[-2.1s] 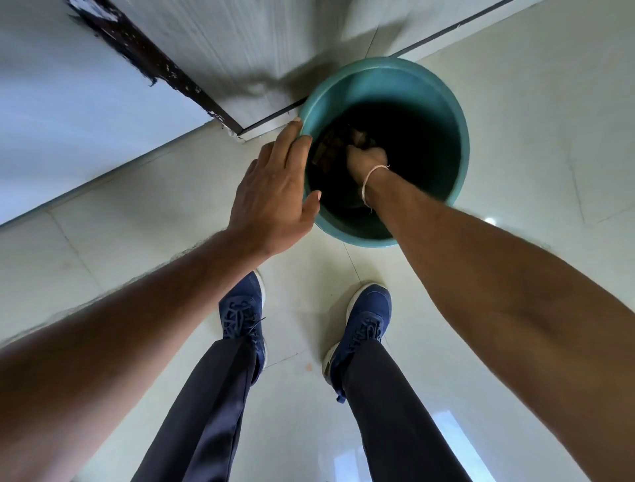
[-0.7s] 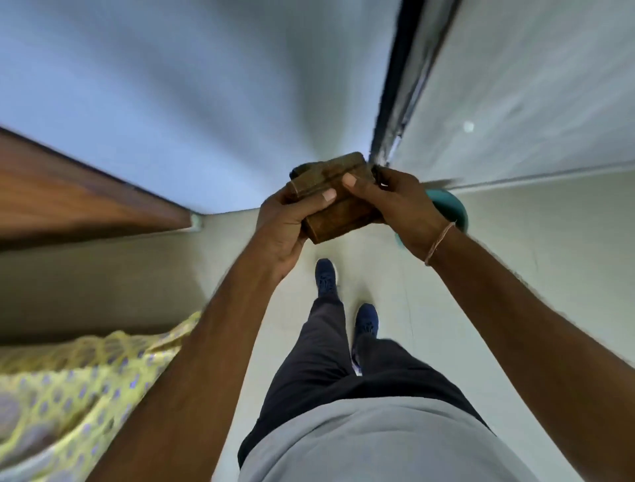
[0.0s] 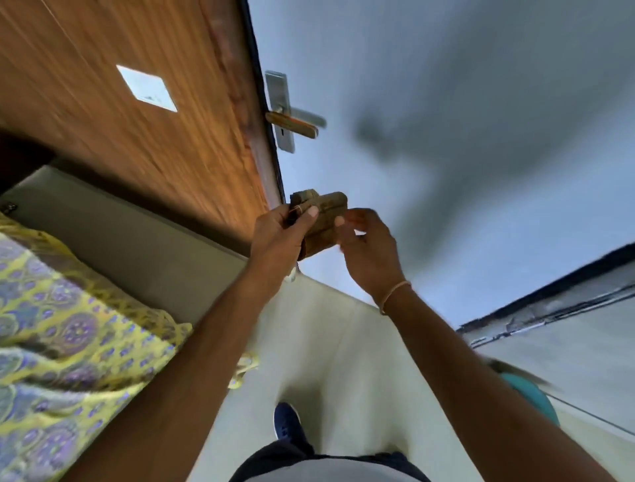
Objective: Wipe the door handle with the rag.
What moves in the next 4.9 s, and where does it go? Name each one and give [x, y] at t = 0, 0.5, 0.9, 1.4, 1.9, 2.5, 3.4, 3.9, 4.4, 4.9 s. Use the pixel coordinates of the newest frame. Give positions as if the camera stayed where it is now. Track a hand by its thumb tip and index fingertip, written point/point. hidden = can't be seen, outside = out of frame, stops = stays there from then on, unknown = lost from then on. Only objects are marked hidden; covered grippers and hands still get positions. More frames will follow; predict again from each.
brown rag: [319, 221] [267, 170] [264, 156] [258, 148] [262, 142] [270, 113] [281, 118] [295, 122] [301, 122] [284, 118]
left hand: [316, 210]/[319, 203] [237, 139]/[258, 160] [238, 117]/[251, 137] [248, 140]/[255, 132] [233, 114]/[227, 72] [238, 106]/[219, 57] [235, 104]/[219, 58] stops
right hand: [340, 219]/[342, 219] [271, 175]/[274, 172] [264, 148]/[265, 148] [263, 138]/[260, 141] [270, 129]/[275, 138] [265, 124]/[270, 97] [280, 130]/[278, 105] [295, 136]/[293, 110] [299, 139]/[303, 108] [280, 133]/[280, 103]

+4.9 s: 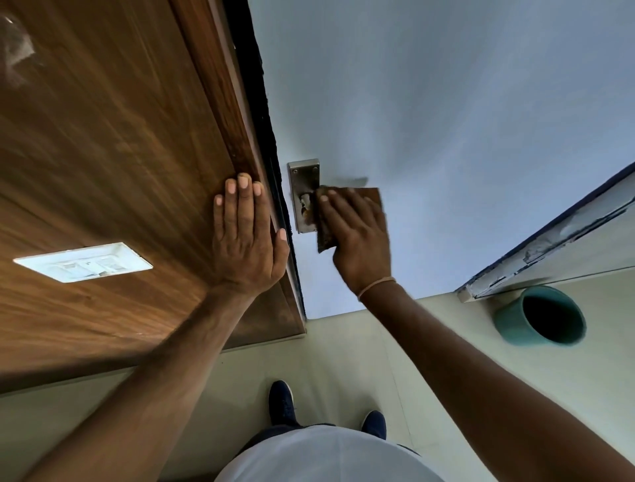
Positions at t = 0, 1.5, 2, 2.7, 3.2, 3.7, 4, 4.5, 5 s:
brown rag: [343, 211] [326, 204] [323, 206] [354, 201] [364, 202] [353, 201] [361, 201] [359, 202] [351, 223]
right hand: [345, 229]/[328, 195] [325, 217]/[314, 189] [317, 218]/[306, 194] [351, 206]/[334, 193] [355, 206]/[345, 195] [341, 210]/[328, 197] [359, 208]/[343, 192] [367, 210]/[352, 193] [357, 222]/[357, 210]

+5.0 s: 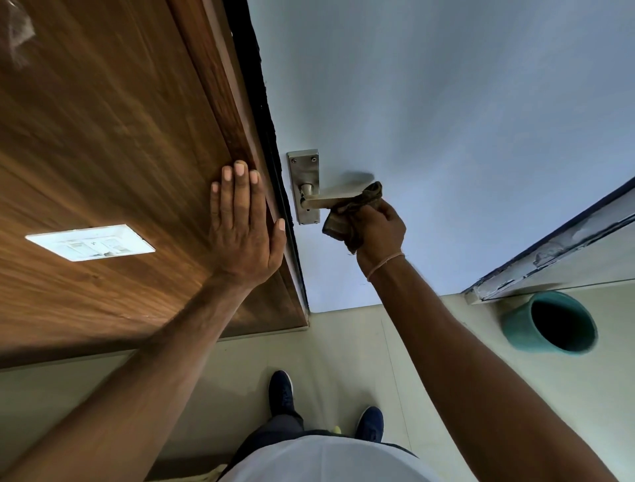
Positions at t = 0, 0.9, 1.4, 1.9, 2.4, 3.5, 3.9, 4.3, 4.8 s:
brown rag: [349, 216] [345, 219] [350, 216] [350, 232] [364, 237] [345, 204] [352, 201] [352, 202] [359, 200]
right hand: [355, 215]/[357, 203] [356, 230]/[356, 207] [365, 196]/[360, 191] [371, 230]/[372, 222] [387, 222]/[379, 225] [337, 192]/[336, 184] [348, 191]/[341, 183] stops

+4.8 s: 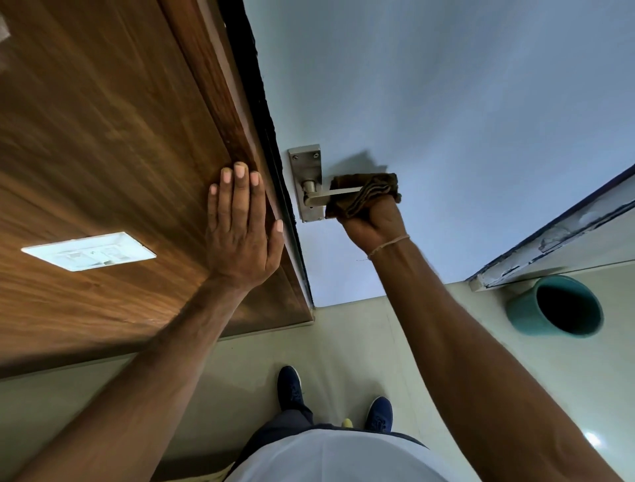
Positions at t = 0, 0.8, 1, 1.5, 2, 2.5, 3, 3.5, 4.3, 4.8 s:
brown rag: [363, 195] [343, 198] [352, 194] [328, 193] [326, 197] [337, 193] [365, 190] [364, 191] [361, 199] [351, 195]
right hand: [352, 187]/[346, 177] [347, 206]/[339, 188] [358, 206]/[351, 176] [326, 201]/[326, 197] [334, 209]/[321, 186] [334, 211]/[333, 195] [354, 204]/[348, 193] [351, 200]/[348, 191] [352, 216]/[354, 199] [341, 209]/[338, 177]

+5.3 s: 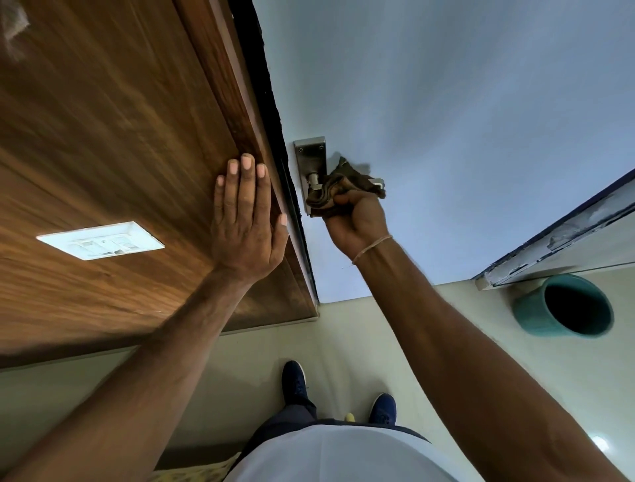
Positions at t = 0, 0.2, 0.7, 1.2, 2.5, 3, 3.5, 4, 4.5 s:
brown rag: [339, 188] [373, 180] [322, 203] [333, 195] [337, 178] [318, 188] [309, 210] [303, 214] [311, 207]
right hand: [336, 210]/[334, 183] [356, 197]/[358, 173] [317, 222]/[313, 196] [330, 216]/[324, 188] [344, 209]/[352, 180] [335, 198]/[329, 184] [325, 202]/[306, 188] [305, 210]/[302, 202] [328, 199]/[305, 186]

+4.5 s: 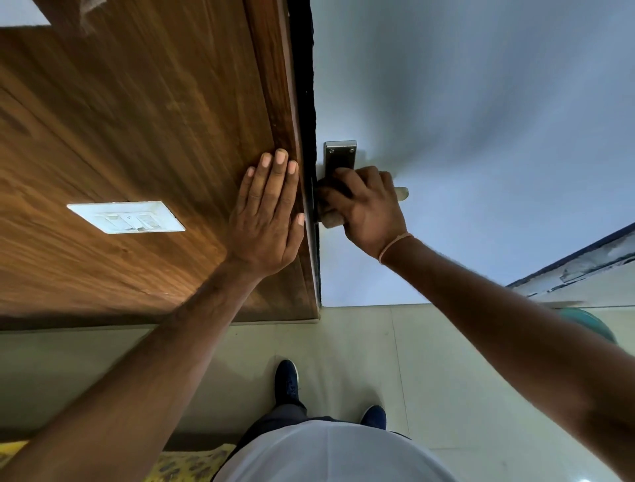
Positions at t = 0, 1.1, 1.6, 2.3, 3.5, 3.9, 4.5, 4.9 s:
brown rag: [332, 208] [351, 197] [348, 196] [370, 217] [359, 209] [362, 207] [345, 213] [347, 216]
right hand: [350, 202]/[329, 187] [372, 202]/[359, 177] [366, 210]/[358, 180] [365, 226]/[367, 200] [348, 214]/[349, 201] [350, 213]/[350, 202] [331, 222]/[340, 206] [340, 232]/[334, 214]

